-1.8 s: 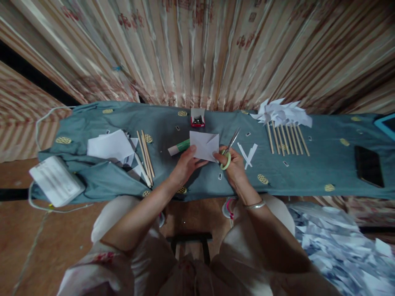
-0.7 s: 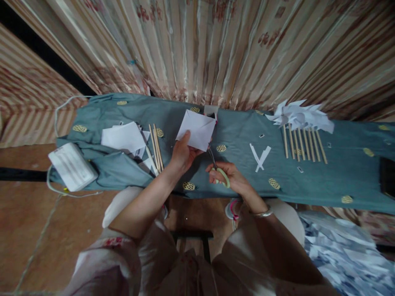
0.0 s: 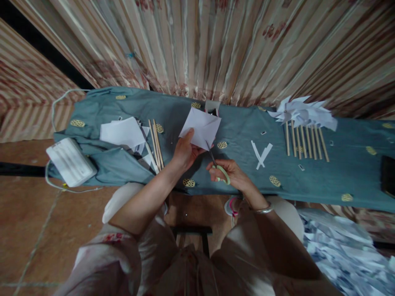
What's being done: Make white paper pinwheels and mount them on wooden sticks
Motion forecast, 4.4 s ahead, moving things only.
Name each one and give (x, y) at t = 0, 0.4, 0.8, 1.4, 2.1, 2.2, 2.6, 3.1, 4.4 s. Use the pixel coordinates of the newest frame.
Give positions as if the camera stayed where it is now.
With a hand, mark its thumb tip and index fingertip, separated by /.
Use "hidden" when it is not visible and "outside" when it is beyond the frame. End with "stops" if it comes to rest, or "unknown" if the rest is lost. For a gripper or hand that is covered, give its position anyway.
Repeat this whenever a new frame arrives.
white paper square with diagonal slits: (200, 129) (200, 129) (199, 128) (203, 130) (204, 133) (204, 133) (206, 134) (205, 133) (205, 150)
green-handled scissors: (215, 164) (215, 163) (214, 163) (214, 161) (215, 161) (215, 161) (215, 161) (215, 161) (244, 159)
left hand: (194, 127)/(201, 125) (195, 126)/(201, 125) (194, 127)/(200, 124) (198, 128)/(202, 128) (199, 132)/(205, 132) (199, 132)/(205, 132) (200, 133)/(206, 134) (200, 132)/(206, 132) (200, 147)/(202, 143)
right hand: (208, 171)/(209, 173) (207, 171)/(209, 173) (206, 172)/(209, 173) (206, 171)/(209, 172) (206, 170)/(209, 172) (206, 170)/(209, 172) (205, 170)/(209, 171) (205, 169)/(209, 172) (241, 165)/(246, 156)

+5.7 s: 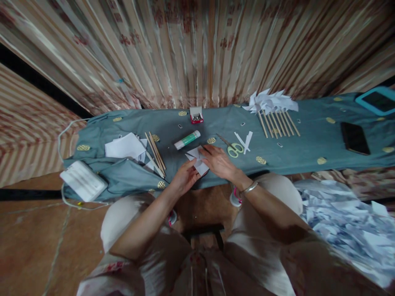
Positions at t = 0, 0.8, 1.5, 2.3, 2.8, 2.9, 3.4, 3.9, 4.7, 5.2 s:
white paper square with diagonal slits: (199, 160) (205, 151) stops
green and white glue stick: (188, 140) (188, 140) (188, 139) (204, 140) (211, 135) (218, 132) (218, 139) (220, 140) (216, 140) (214, 139)
white glue stick cap: (179, 145) (179, 145) (179, 145) (194, 150) (200, 145) (184, 148) (182, 146) stops
left hand: (197, 160)/(200, 158) (204, 155)/(201, 158) (184, 147)/(180, 135) (198, 144)/(199, 148) (195, 143)/(198, 150) (189, 140)/(191, 141) (189, 147)/(192, 139) (210, 165)/(212, 155) (209, 171)/(209, 156) (209, 171)/(209, 157)
right hand: (203, 159)/(199, 151) (211, 149)/(208, 143) (211, 151)/(208, 143) (199, 146)/(195, 145) (206, 139)/(204, 142) (213, 133)/(211, 139) (218, 135)/(215, 143) (219, 138)/(217, 140) (206, 142)/(210, 147) (204, 146)/(209, 146)

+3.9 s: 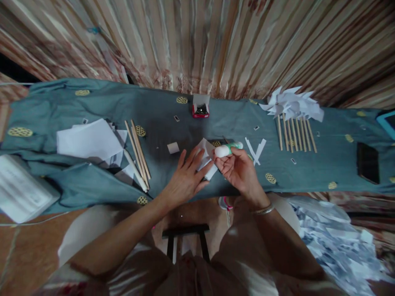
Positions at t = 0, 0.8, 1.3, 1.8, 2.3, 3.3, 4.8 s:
green and white glue stick: (228, 149) (224, 148) (221, 146) (218, 146) (215, 148) (221, 150) (216, 149)
right hand: (229, 147)/(224, 148) (210, 149)/(214, 155) (206, 153)/(212, 153) (202, 154)/(211, 154) (201, 157)/(212, 159) (205, 159)/(214, 159) (202, 158)/(210, 159)

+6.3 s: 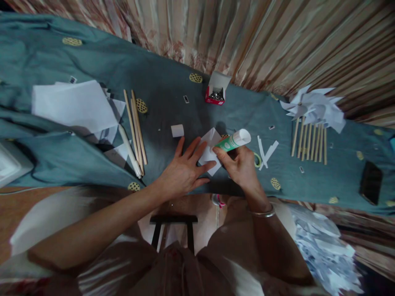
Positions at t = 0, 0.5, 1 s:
green and white glue stick: (232, 142) (237, 140) (252, 133)
left hand: (206, 180)/(215, 164) (206, 180)/(215, 164) (198, 158)/(206, 138)
right hand: (214, 148)/(219, 149) (219, 143)/(220, 146) (258, 125)/(236, 132)

